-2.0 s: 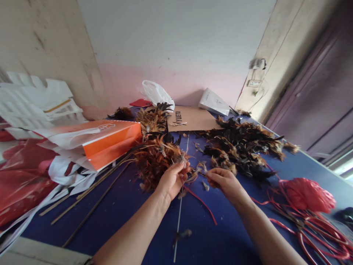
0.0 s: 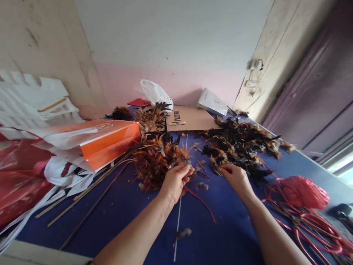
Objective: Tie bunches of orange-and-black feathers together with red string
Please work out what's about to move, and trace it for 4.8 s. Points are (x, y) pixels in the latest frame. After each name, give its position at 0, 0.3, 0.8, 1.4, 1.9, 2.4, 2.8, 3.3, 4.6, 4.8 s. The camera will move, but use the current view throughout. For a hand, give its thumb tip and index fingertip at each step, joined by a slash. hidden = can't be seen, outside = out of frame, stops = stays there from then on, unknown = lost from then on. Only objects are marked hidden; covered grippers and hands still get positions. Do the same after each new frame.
small bunch of orange-and-black feathers: (185, 160) (183, 159) (186, 161) (193, 165) (196, 165) (195, 166) (194, 164) (190, 162) (199, 166) (194, 165)
left hand: (191, 165)/(191, 167) (189, 165)/(190, 166) (192, 168)/(193, 169) (197, 174)/(198, 175) (193, 172)/(196, 172) (193, 171)/(193, 168) (197, 171)/(199, 170) (195, 171)/(196, 171) (202, 178)/(203, 179) (197, 174)/(198, 175)
right hand: (219, 169)/(218, 170) (219, 173)/(219, 173) (219, 172)/(218, 175) (205, 169)/(205, 175) (202, 173)/(202, 178) (201, 174)/(201, 178) (202, 172)/(202, 176) (205, 171)/(205, 175) (204, 174)/(204, 175) (200, 180)/(201, 174)

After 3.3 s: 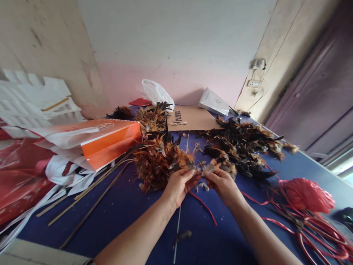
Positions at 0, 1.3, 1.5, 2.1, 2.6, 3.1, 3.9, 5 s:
small bunch of orange-and-black feathers: (191, 163) (200, 167) (194, 166) (189, 163) (189, 163) (191, 164) stops
left hand: (196, 172)/(197, 172) (202, 179)/(204, 180) (198, 175)/(199, 176) (194, 172)/(195, 172) (194, 173)/(195, 172) (195, 174)/(196, 173) (198, 176)/(199, 175) (199, 175)/(198, 175)
right hand: (206, 172)/(206, 176) (205, 175)/(205, 176) (201, 181)/(202, 175) (222, 167)/(221, 167) (214, 176)/(215, 178) (215, 170)/(215, 172) (203, 176)/(201, 176) (202, 176)/(198, 177)

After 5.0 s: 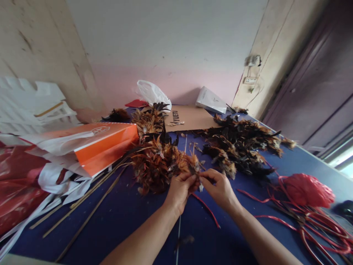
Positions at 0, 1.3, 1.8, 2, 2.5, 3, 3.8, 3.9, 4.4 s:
small bunch of orange-and-black feathers: (192, 166) (185, 160) (181, 159) (182, 160) (194, 165) (193, 166) (197, 168) (197, 168) (180, 159)
left hand: (199, 176)/(198, 175) (192, 170)/(191, 171) (188, 168)/(187, 167) (189, 168)/(189, 168) (198, 175)/(199, 173) (197, 175)/(198, 175) (202, 181)/(203, 179) (203, 182)/(204, 181) (188, 166)/(187, 166)
right hand: (202, 177)/(198, 178) (222, 170)/(219, 169) (211, 177)/(210, 179) (213, 178)/(213, 181) (215, 179)/(217, 183) (211, 171)/(209, 177) (201, 177)/(202, 180) (201, 177)/(202, 180) (215, 169)/(214, 170)

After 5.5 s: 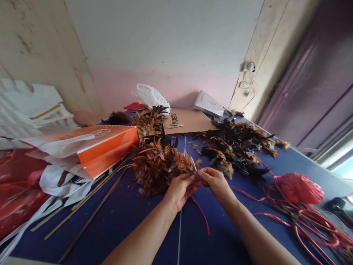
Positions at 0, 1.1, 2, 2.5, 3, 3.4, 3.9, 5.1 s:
small bunch of orange-and-black feathers: (190, 167) (183, 164) (193, 168) (194, 168) (198, 168) (198, 170) (191, 168) (189, 168)
left hand: (196, 176)/(198, 174) (191, 173)/(192, 172) (199, 179)/(201, 178) (199, 179)/(200, 179) (202, 180)/(203, 180) (202, 182)/(204, 183) (199, 178)/(201, 180) (199, 178)/(200, 179)
right hand: (200, 172)/(200, 177) (210, 175)/(208, 174) (201, 173)/(201, 177) (199, 175)/(199, 177) (201, 175)/(202, 177) (202, 177)/(204, 179) (212, 171)/(211, 172) (227, 169)/(223, 166)

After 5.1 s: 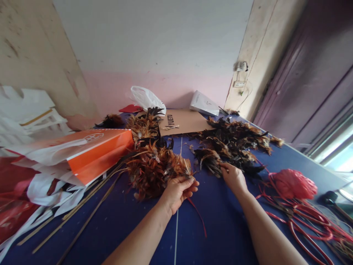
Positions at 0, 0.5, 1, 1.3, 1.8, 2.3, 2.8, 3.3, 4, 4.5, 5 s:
right hand: (222, 168)/(219, 166) (220, 166)/(219, 166) (222, 163)/(222, 163) (223, 163)/(223, 164) (221, 169)/(219, 171) (210, 165)/(211, 170) (197, 177)/(195, 178) (196, 177)/(194, 181) (195, 177)/(193, 179) (195, 180)/(192, 182) (195, 177)/(194, 176)

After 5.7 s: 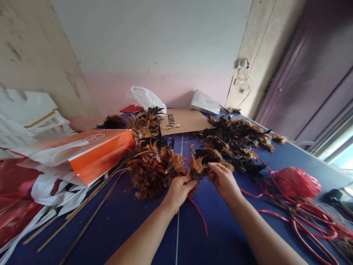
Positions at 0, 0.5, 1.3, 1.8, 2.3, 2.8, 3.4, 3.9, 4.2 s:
small bunch of orange-and-black feathers: (196, 169) (196, 167) (194, 168) (189, 164) (189, 164) (189, 164) (189, 164) (194, 170) (191, 168)
grey-and-tan feather tuft: hidden hidden hidden hidden hidden hidden (226, 149) (210, 165) (204, 175)
left hand: (199, 181)/(199, 186) (198, 179)/(200, 183) (197, 179)/(199, 184) (192, 175)/(194, 178) (192, 174)/(195, 178) (192, 175)/(195, 177) (192, 175)/(195, 177) (195, 179)/(199, 179) (193, 177)/(196, 176)
right hand: (210, 164)/(211, 168) (195, 178)/(196, 184) (223, 157)/(221, 159) (227, 154)/(227, 154) (216, 164)/(219, 162) (219, 160)/(219, 161) (224, 154)/(226, 155) (215, 173)/(213, 173) (208, 182)/(209, 184)

